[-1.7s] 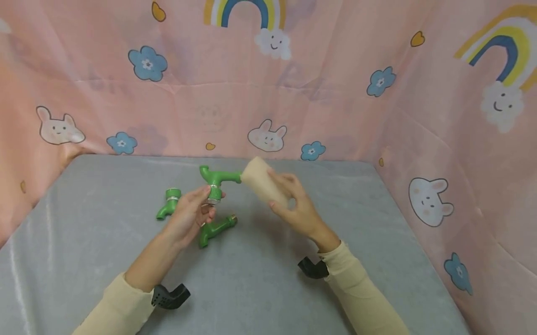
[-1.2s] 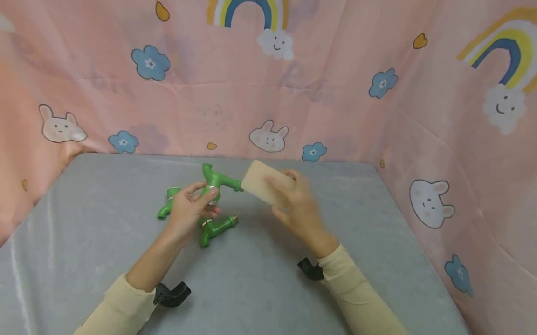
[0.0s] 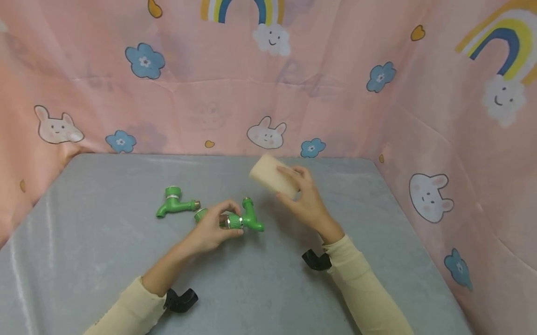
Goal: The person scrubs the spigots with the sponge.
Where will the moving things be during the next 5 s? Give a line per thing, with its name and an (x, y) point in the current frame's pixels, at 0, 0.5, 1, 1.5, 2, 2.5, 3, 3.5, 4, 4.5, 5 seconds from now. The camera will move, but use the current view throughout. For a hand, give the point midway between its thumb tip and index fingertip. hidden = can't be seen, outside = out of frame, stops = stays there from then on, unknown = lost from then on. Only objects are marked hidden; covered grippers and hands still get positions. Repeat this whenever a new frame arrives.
cream sponge: (274, 177) (272, 179) (273, 179) (272, 180) (272, 180) (268, 183) (238, 198) (257, 184) (262, 186) (254, 189) (252, 190)
green plastic spigot: (246, 220) (251, 241) stops
green plastic spigot: (204, 219) (204, 219) (204, 219) (204, 219) (204, 219) (209, 224) (209, 218) (208, 208) (207, 205) (205, 204) (204, 201)
left hand: (250, 224) (256, 245) (247, 226) (213, 220) (212, 213) (222, 212) (234, 204) (230, 196) (228, 195) (227, 192) (225, 188)
right hand: (285, 180) (283, 183) (283, 183) (282, 183) (282, 184) (278, 186) (252, 202) (265, 191) (271, 191) (265, 194) (266, 193)

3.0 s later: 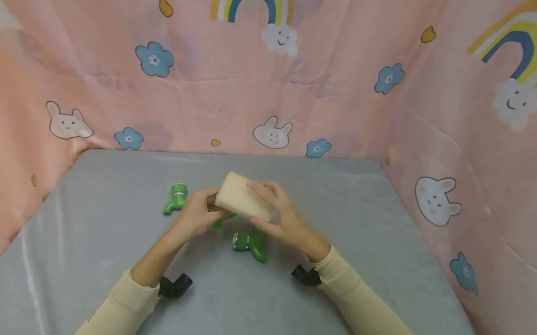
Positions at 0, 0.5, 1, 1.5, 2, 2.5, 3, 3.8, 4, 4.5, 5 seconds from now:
cream sponge: (244, 197) (263, 184) (267, 185) (260, 188) (257, 189) (272, 179) (263, 187) (273, 184) (270, 182) (268, 190) (263, 193)
green plastic spigot: (222, 217) (220, 208) (220, 204) (217, 202) (216, 200) (217, 197) (213, 194) (218, 200) (220, 202) (228, 200) (233, 200)
left hand: (240, 203) (236, 195) (234, 194) (233, 190) (231, 187) (229, 184) (225, 181) (231, 184) (235, 189) (238, 198) (239, 198)
right hand: (258, 201) (271, 191) (276, 191) (271, 194) (272, 193) (279, 188) (275, 192) (282, 187) (279, 188) (278, 192) (274, 198)

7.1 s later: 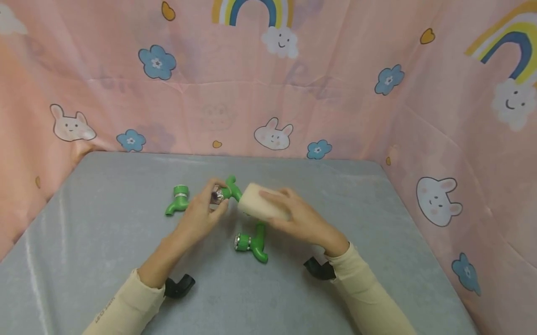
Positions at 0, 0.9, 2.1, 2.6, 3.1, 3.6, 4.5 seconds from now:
cream sponge: (263, 204) (259, 193) (254, 200) (262, 207) (260, 213) (260, 191) (278, 184)
left hand: (235, 193) (237, 188) (229, 183) (224, 180) (224, 179) (234, 185) (229, 186)
right hand: (274, 204) (272, 197) (265, 207) (269, 215) (271, 219) (273, 199) (287, 192)

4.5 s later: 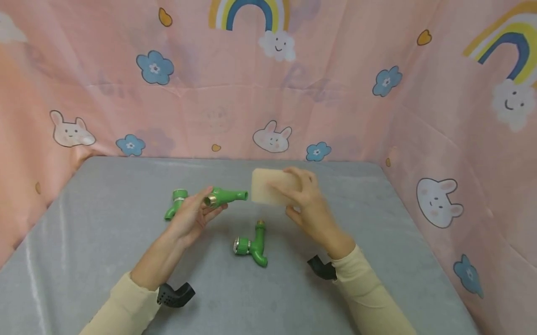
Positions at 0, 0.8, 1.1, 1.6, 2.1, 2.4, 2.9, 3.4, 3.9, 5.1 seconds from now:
cream sponge: (276, 187) (268, 194) (272, 185) (274, 195) (266, 202) (274, 199) (271, 201) (260, 199) (275, 190) (271, 193)
green plastic spigot: (223, 196) (223, 196) (228, 197) (234, 204) (229, 208) (230, 207) (226, 202) (225, 202) (232, 201) (223, 204)
right hand: (285, 195) (280, 200) (284, 193) (285, 200) (278, 206) (282, 203) (281, 204) (272, 204) (284, 196) (280, 197)

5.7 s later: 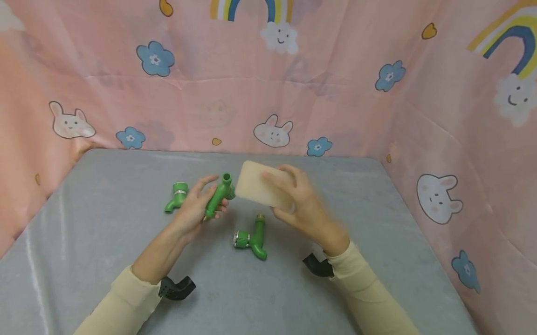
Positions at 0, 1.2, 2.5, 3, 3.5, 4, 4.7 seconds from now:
cream sponge: (263, 185) (256, 190) (266, 181) (273, 179) (260, 185) (251, 190) (269, 176)
green plastic spigot: (222, 194) (230, 198) (222, 184) (219, 181) (225, 189) (224, 209) (229, 190)
left hand: (226, 180) (244, 193) (232, 186) (227, 183) (234, 190) (240, 190) (241, 193)

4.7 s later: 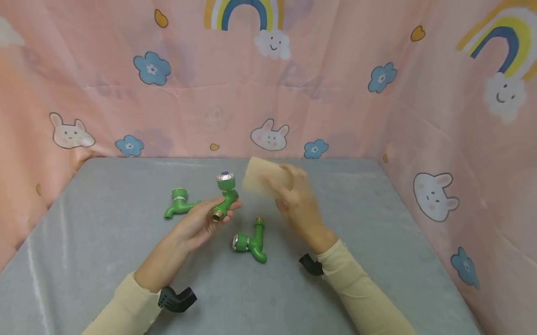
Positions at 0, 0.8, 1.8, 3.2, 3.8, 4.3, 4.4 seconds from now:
cream sponge: (266, 179) (265, 183) (260, 194) (251, 194) (245, 197) (249, 190) (253, 189)
green plastic spigot: (227, 195) (227, 193) (227, 207) (215, 185) (210, 190) (217, 197) (219, 196)
left hand: (239, 197) (244, 198) (241, 209) (225, 187) (216, 181) (232, 191) (237, 194)
right hand: (277, 186) (276, 190) (271, 198) (262, 199) (256, 203) (266, 197) (267, 197)

